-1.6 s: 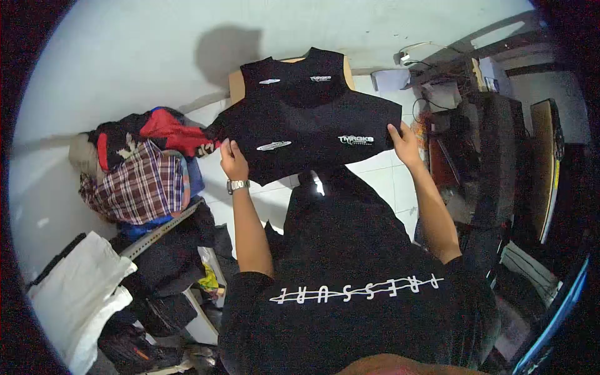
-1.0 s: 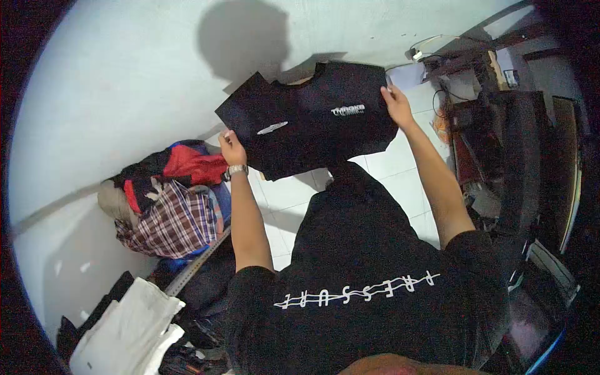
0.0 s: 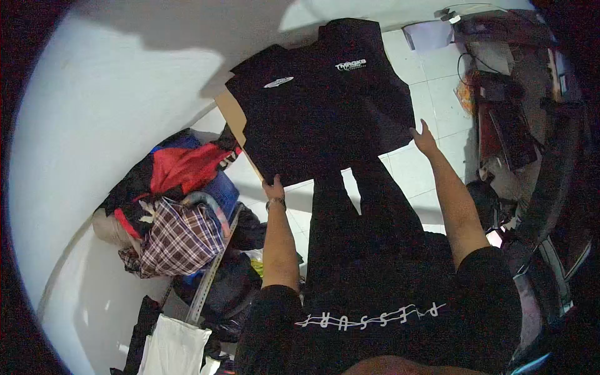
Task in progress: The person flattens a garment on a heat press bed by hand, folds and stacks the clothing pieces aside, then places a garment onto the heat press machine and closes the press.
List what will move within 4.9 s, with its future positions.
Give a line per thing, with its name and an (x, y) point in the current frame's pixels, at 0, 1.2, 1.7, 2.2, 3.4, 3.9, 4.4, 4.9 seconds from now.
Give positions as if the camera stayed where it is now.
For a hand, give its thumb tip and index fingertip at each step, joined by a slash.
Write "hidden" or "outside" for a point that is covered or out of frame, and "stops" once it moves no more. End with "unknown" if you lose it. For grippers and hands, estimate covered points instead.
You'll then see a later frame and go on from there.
black shirt panel with white logos: (323, 112) (325, 119) (310, 94) (287, 68) (317, 125) (317, 118) (323, 117) (317, 118)
left hand: (275, 176)/(266, 177) (258, 187)/(257, 188) (178, 158)/(182, 142) (107, 191)/(108, 173) (269, 202)/(266, 204) (273, 194)/(270, 198) (255, 151)/(246, 156) (241, 144)/(236, 147)
right hand: (410, 129)/(423, 119) (428, 129)/(427, 122) (468, 57)/(460, 50) (514, 32)/(504, 18) (399, 167)/(400, 165) (408, 174)/(409, 173) (396, 192)/(399, 189) (387, 207)/(389, 206)

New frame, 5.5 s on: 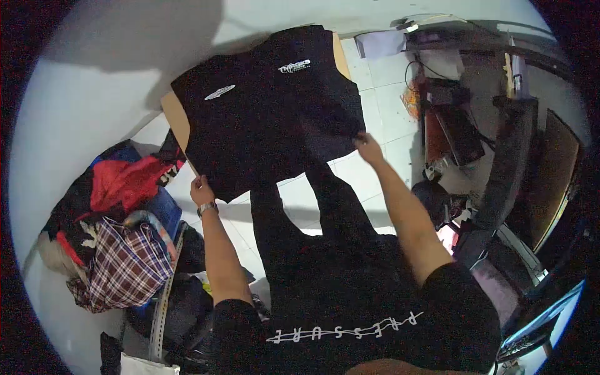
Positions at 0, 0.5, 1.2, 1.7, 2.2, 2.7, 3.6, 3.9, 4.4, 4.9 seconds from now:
black shirt panel with white logos: (272, 120) (277, 117) (274, 109) (458, 211) stops
left hand: (204, 175)/(199, 176) (195, 159)/(191, 161) (195, 164)/(190, 169) (247, 132)/(226, 117) (239, 96)/(218, 81) (240, 202)/(232, 180) (358, 193)/(355, 188) (349, 189)/(346, 183) (427, 148)/(420, 143) (443, 138)/(438, 134)
right hand: (353, 140)/(359, 134) (362, 104)/(364, 104) (357, 103)/(361, 105) (311, 101)/(318, 79) (276, 81)/(284, 58) (300, 204)/(308, 186) (382, 255)/(378, 253) (458, 239)/(451, 233) (468, 246)/(465, 240) (462, 244)/(459, 237)

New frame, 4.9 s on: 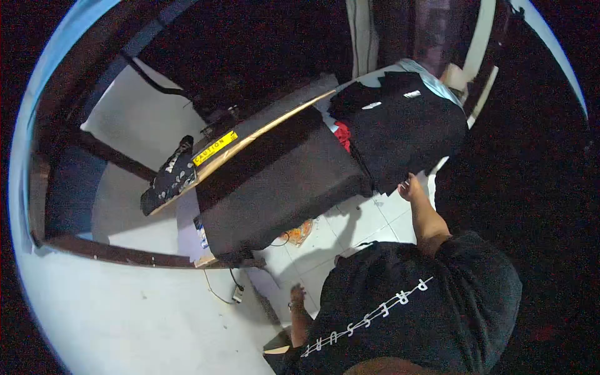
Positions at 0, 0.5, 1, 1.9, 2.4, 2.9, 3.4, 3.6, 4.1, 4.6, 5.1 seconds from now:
black shirt panel with white logos: (409, 134) (404, 133) (401, 123) (407, 133) (404, 134) (405, 136) (408, 136) (411, 134) (418, 158) (386, 244) (355, 188)
left hand: (300, 285)/(301, 282) (349, 332)/(347, 327) (335, 266)/(334, 264) (342, 274)/(340, 273) (384, 194)/(381, 197) (386, 190)/(375, 195) (395, 182)/(395, 188) (392, 166)/(394, 167) (396, 220)/(399, 219) (364, 281)/(366, 276) (310, 243)/(313, 226)
right hand: (409, 172)/(403, 177) (411, 166)/(414, 171) (423, 136)/(427, 139) (438, 239)/(435, 239) (443, 148)/(439, 153) (445, 156)/(439, 158) (453, 138)/(445, 140) (473, 117)/(465, 116) (479, 131)/(470, 123) (425, 200)/(424, 201) (405, 132)/(408, 135)

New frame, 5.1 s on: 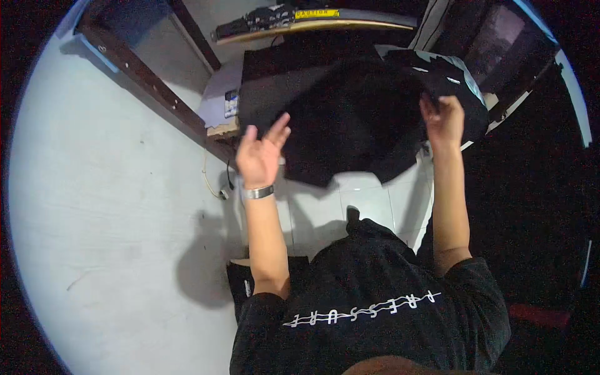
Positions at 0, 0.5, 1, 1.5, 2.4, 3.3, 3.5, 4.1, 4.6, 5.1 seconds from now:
black shirt panel with white logos: (354, 127) (312, 89) (320, 109) (318, 101) (318, 98) (321, 91) (320, 88) (313, 98) (314, 92) (315, 89)
left hand: (247, 128)/(264, 116) (251, 146)/(256, 138) (257, 174)/(262, 175) (252, 151)/(255, 158) (231, 119)/(233, 127) (237, 110)/(244, 115) (232, 97)/(239, 103) (229, 114)/(236, 120) (229, 108)/(233, 113) (232, 99)/(232, 103)
right hand: (441, 95)/(443, 100) (384, 114)/(385, 116) (390, 129)/(388, 142) (411, 95)/(418, 103) (409, 77)/(406, 84) (399, 68)/(403, 75) (395, 56)/(400, 62) (388, 56)/(390, 61) (390, 52)/(390, 54) (391, 45)/(390, 47)

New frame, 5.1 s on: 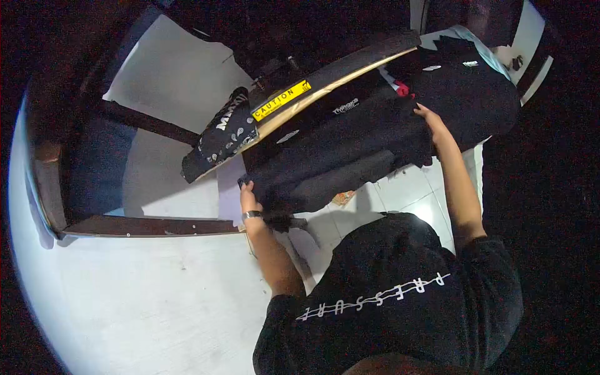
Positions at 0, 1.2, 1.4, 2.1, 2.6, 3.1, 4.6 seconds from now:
black shirt panel with white logos: (333, 153) (340, 164) (344, 160) (349, 149) stops
left hand: (250, 180)/(249, 178) (273, 214)/(268, 210) (261, 211)/(252, 210) (333, 125)/(312, 113) (383, 106)/(366, 87) (295, 151)/(276, 145) (298, 183)/(278, 181)
right hand: (414, 108)/(411, 103) (420, 147)/(422, 139) (420, 159)/(418, 161) (447, 259)/(442, 262) (436, 256)/(434, 258) (455, 210)/(452, 214) (401, 114)/(407, 95)

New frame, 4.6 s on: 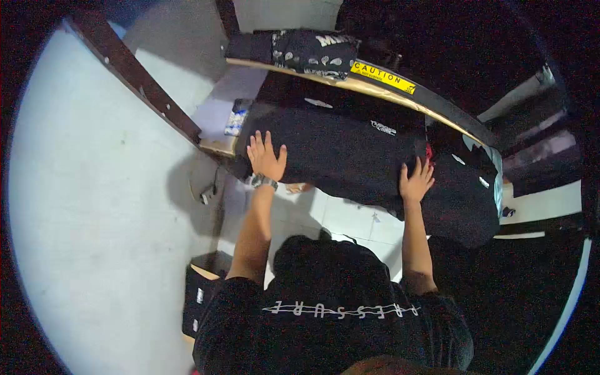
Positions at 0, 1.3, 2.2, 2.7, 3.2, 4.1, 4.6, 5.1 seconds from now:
black shirt panel with white logos: (337, 148) (337, 148) (345, 137) (343, 140) (337, 144) (337, 144) (338, 148) (341, 139)
left hand: (283, 147)/(266, 132) (306, 139)/(293, 119) (289, 88)/(283, 90) (290, 93)/(281, 91) (287, 158)/(274, 136) (294, 173)/(298, 176) (286, 188)/(288, 192) (292, 222)/(292, 223)
right hand: (404, 166)/(420, 157) (419, 203)/(427, 199) (430, 116)/(421, 107) (413, 127)/(419, 123) (378, 191)/(391, 178) (362, 288)/(360, 290) (368, 305)/(365, 306) (392, 275)/(387, 274)

